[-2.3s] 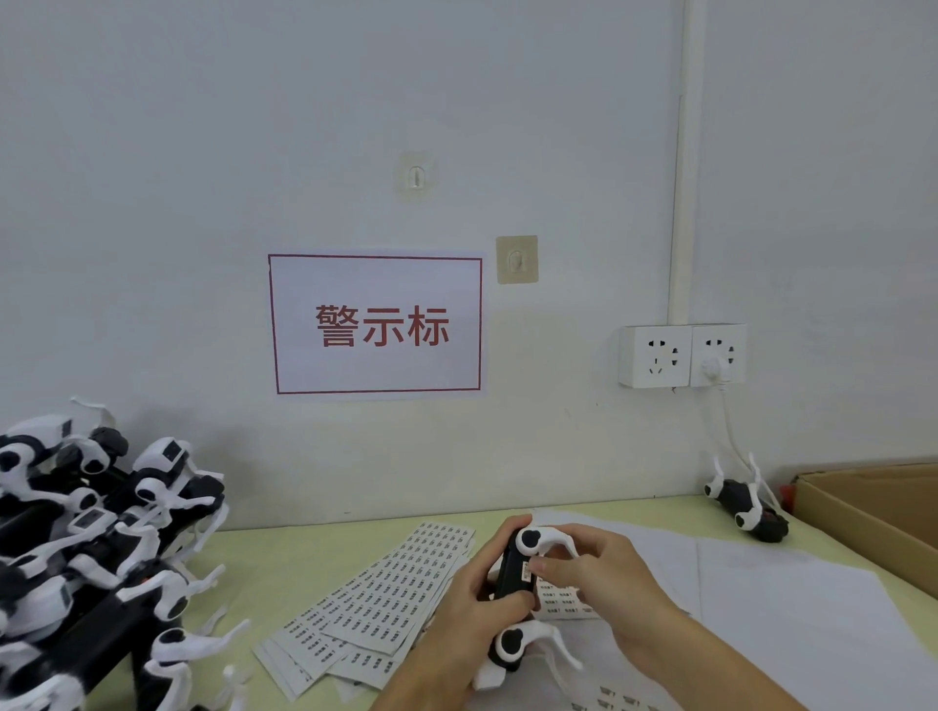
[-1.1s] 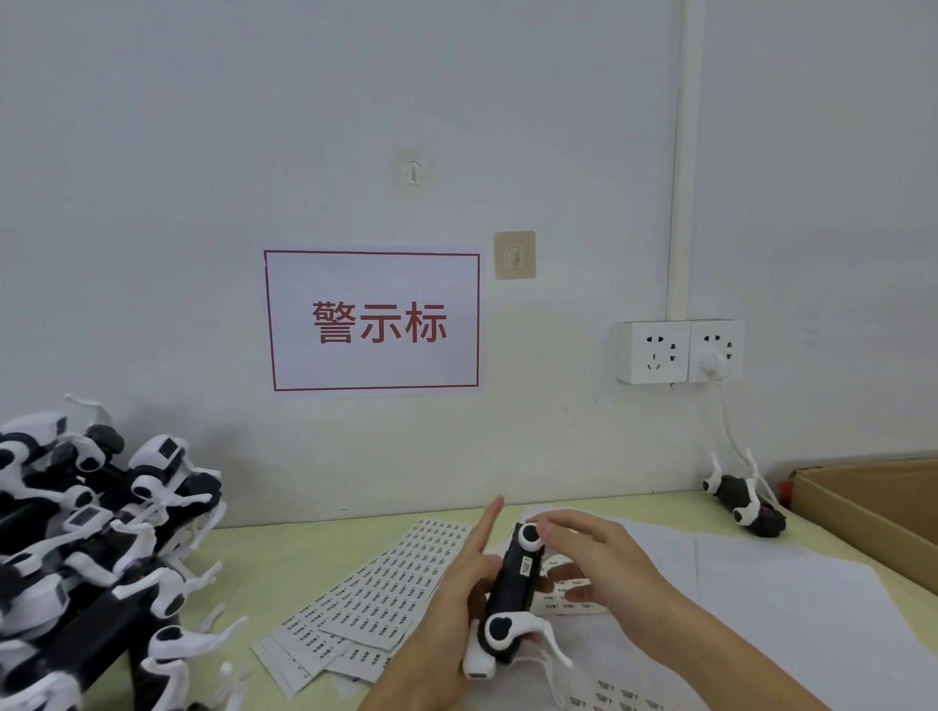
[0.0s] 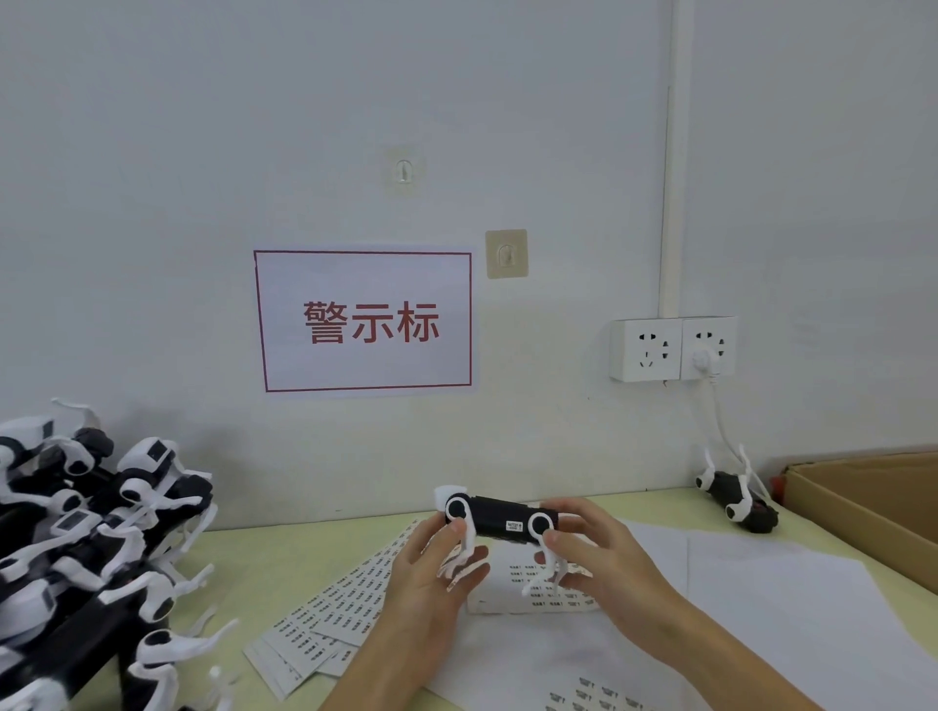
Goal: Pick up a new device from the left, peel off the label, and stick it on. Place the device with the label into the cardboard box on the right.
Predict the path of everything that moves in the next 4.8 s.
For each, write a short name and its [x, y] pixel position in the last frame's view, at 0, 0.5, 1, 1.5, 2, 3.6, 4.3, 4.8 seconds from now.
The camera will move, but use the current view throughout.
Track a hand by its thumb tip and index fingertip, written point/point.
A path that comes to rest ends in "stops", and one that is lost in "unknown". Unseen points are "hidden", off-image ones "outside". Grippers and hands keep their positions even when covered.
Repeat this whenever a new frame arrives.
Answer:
black and white robot dog toy: [498, 520] [530, 535] [683, 493] outside hidden hidden hidden hidden
left hand: [485, 534]/[468, 520] [454, 515]/[479, 535] [443, 521]/[479, 548] [467, 521]/[504, 515] [470, 623]/[550, 539] unknown
right hand: [541, 533]/[533, 508] [565, 528]/[554, 543] [726, 485]/[705, 499] outside [843, 486]/[815, 467] unknown

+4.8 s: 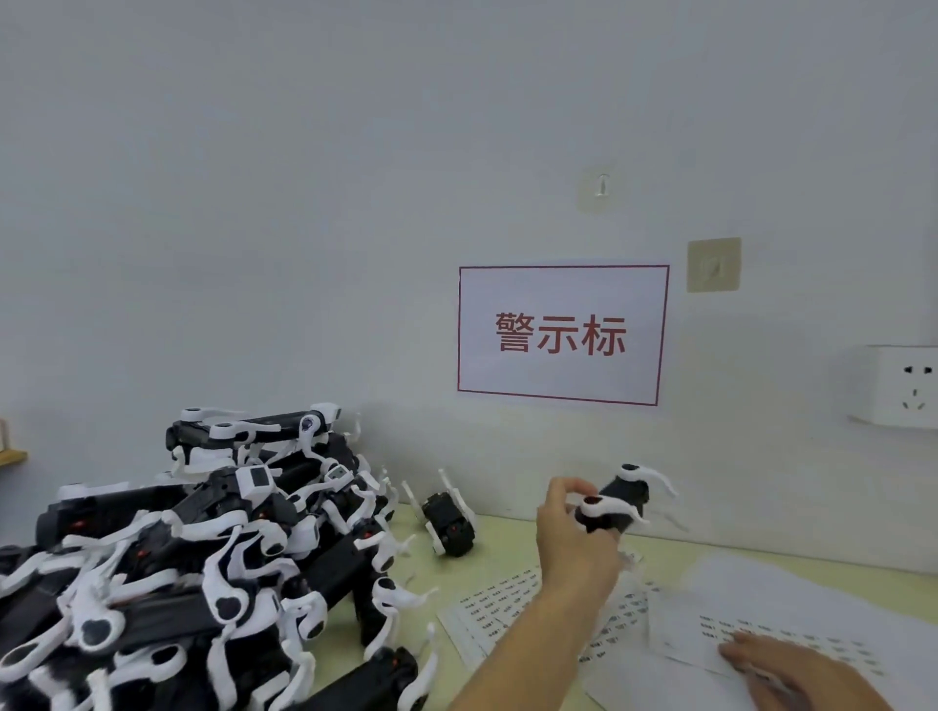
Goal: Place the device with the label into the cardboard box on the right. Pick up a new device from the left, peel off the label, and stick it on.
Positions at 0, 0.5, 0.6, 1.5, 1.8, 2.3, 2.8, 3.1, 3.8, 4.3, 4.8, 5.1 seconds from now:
black and white robot dog toy: hidden [634, 567] [619, 560] [556, 569] [545, 570] stops
sheet of printed labels: [767, 645] [767, 645] [767, 645] [767, 645] [767, 645] [738, 671] [734, 658] [733, 650] [743, 657] [735, 660] stops

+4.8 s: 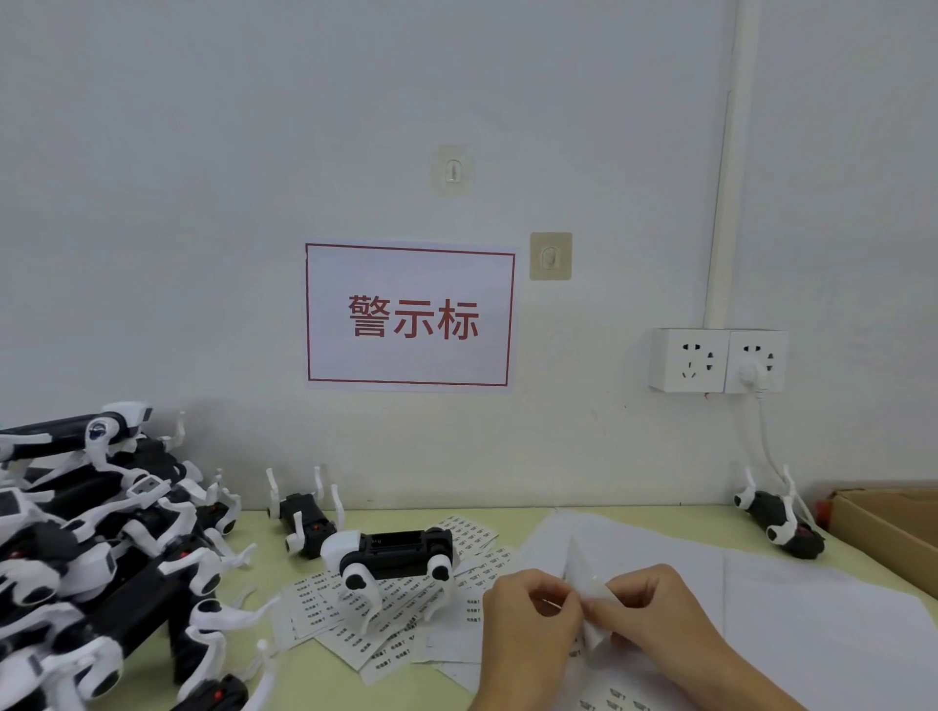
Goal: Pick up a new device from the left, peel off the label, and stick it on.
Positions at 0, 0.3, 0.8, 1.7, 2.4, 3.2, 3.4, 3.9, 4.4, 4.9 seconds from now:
sheet of printed labels: [564, 604] [563, 606] [564, 606] [563, 609] [565, 608] [553, 622] [540, 624] stops
small white label sticker: hidden hidden hidden hidden hidden hidden hidden [549, 566] [564, 571] [566, 579]
left hand: [572, 596]/[583, 606] [572, 600]/[582, 612] [576, 599]/[585, 603] [574, 597]/[585, 607] [569, 589]/[573, 596] [535, 574]/[547, 587] [535, 573]/[546, 587] [534, 564]/[554, 573] [554, 575]/[562, 583] [560, 581]/[569, 592]
right hand: [575, 601]/[612, 643] [579, 608]/[627, 646] [584, 594]/[604, 632] [575, 602]/[581, 630] [582, 604]/[598, 636] [610, 579]/[603, 550] [587, 604]/[550, 587] [578, 603]/[538, 569] [592, 598]/[566, 585] [569, 581]/[565, 586]

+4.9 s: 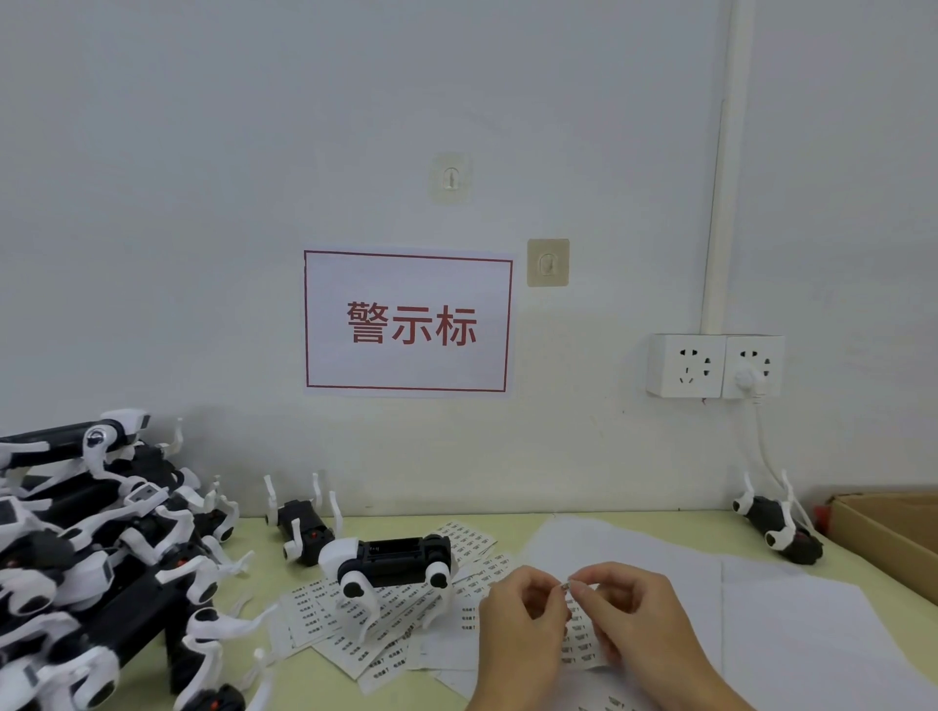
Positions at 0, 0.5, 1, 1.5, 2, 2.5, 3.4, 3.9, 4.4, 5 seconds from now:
black and white robot dog toy: [388, 563] [388, 563] [397, 557] [448, 510] [528, 518] stops
small white label sticker: [564, 586] [577, 586] [573, 576] [574, 519] [571, 499] [569, 493] stops
left hand: [558, 588]/[568, 600] [536, 557]/[556, 589] [393, 571]/[425, 519] [474, 501]/[443, 466] [555, 526]/[556, 435] [570, 526]/[586, 433] [576, 518]/[586, 432] [567, 518]/[587, 435] [571, 505]/[582, 432] [569, 508]/[589, 440]
right hand: [567, 588]/[563, 593] [580, 585]/[576, 599] [577, 578]/[573, 590] [574, 522]/[576, 531] [567, 490]/[572, 496] [568, 485]/[571, 497] [561, 492]/[565, 503] [563, 492]/[568, 503] [564, 491]/[571, 506] [561, 497]/[561, 489]

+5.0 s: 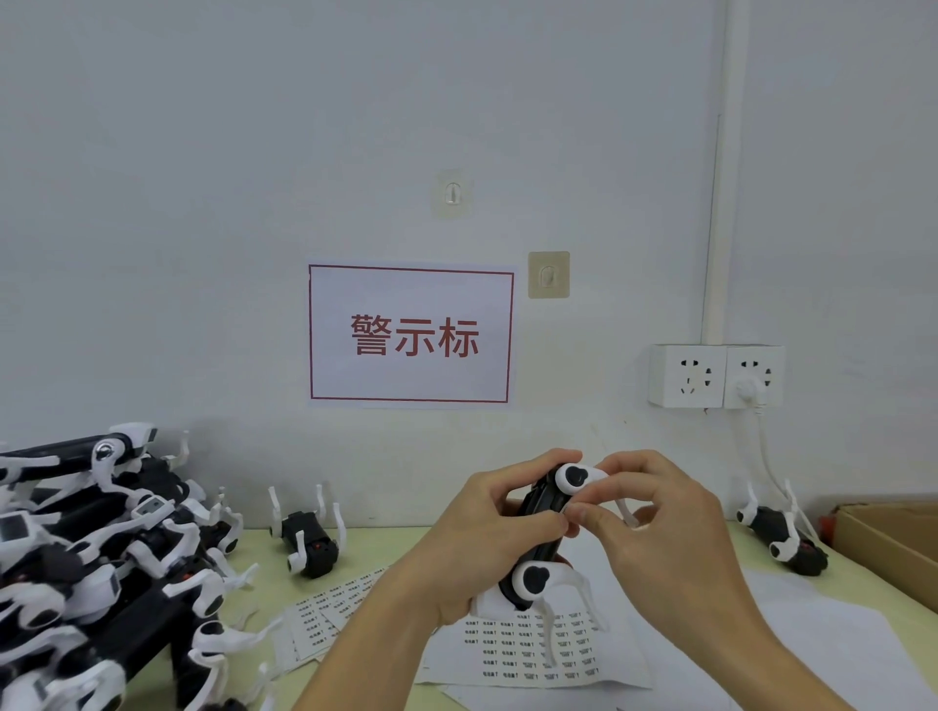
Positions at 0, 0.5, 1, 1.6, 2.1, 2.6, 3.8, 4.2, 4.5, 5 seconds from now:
black and white robot dog toy: [536, 534] [538, 536] [537, 531] [520, 521] [513, 512] [520, 530] [561, 505] [567, 491] [577, 468] [552, 482]
small white label sticker: [564, 509] [566, 510] [565, 503] [543, 487] [532, 477] [546, 503] hidden hidden hidden hidden
left hand: [571, 521]/[590, 454] [574, 522]/[594, 456] [571, 517]/[590, 448] [536, 514]/[571, 441] [523, 500]/[559, 430] [534, 519]/[575, 448] [539, 452]/[523, 453] [536, 465]/[530, 438] [514, 484]/[515, 446] [490, 458]/[497, 454]
right hand: [563, 510]/[563, 502] [561, 511]/[564, 501] [571, 499]/[587, 501] [607, 535]/[530, 483] [615, 538]/[535, 469] [589, 492]/[569, 444] [587, 494]/[563, 555] [595, 486]/[573, 500] [592, 487]/[605, 453] [569, 537]/[578, 469]

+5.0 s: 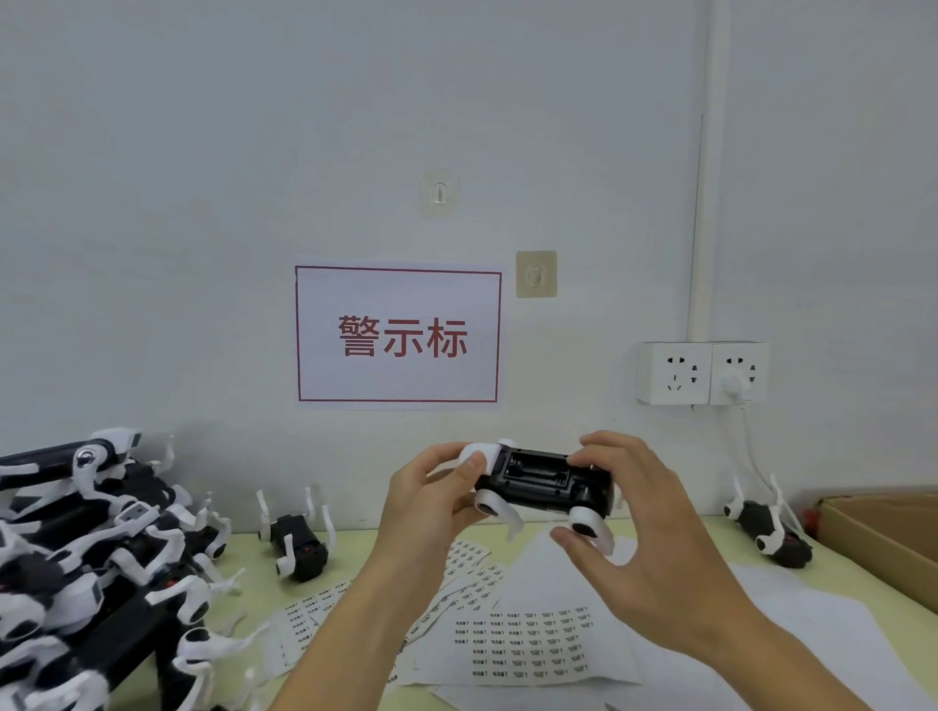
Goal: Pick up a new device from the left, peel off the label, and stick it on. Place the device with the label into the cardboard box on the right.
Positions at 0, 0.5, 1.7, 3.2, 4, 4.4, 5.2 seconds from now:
black and white robot dog toy: [539, 481] [574, 535] outside hidden hidden hidden hidden
black and white robot dog toy: [298, 547] [298, 547] hidden [287, 537] [367, 554] [479, 521] [552, 541]
left hand: [478, 458]/[485, 453] [474, 501]/[493, 524] unknown
right hand: [555, 535]/[564, 467] [608, 502]/[617, 539] outside [551, 656]/[529, 644] [548, 655]/[525, 641] [563, 632]/[539, 616] [579, 562]/[568, 549]

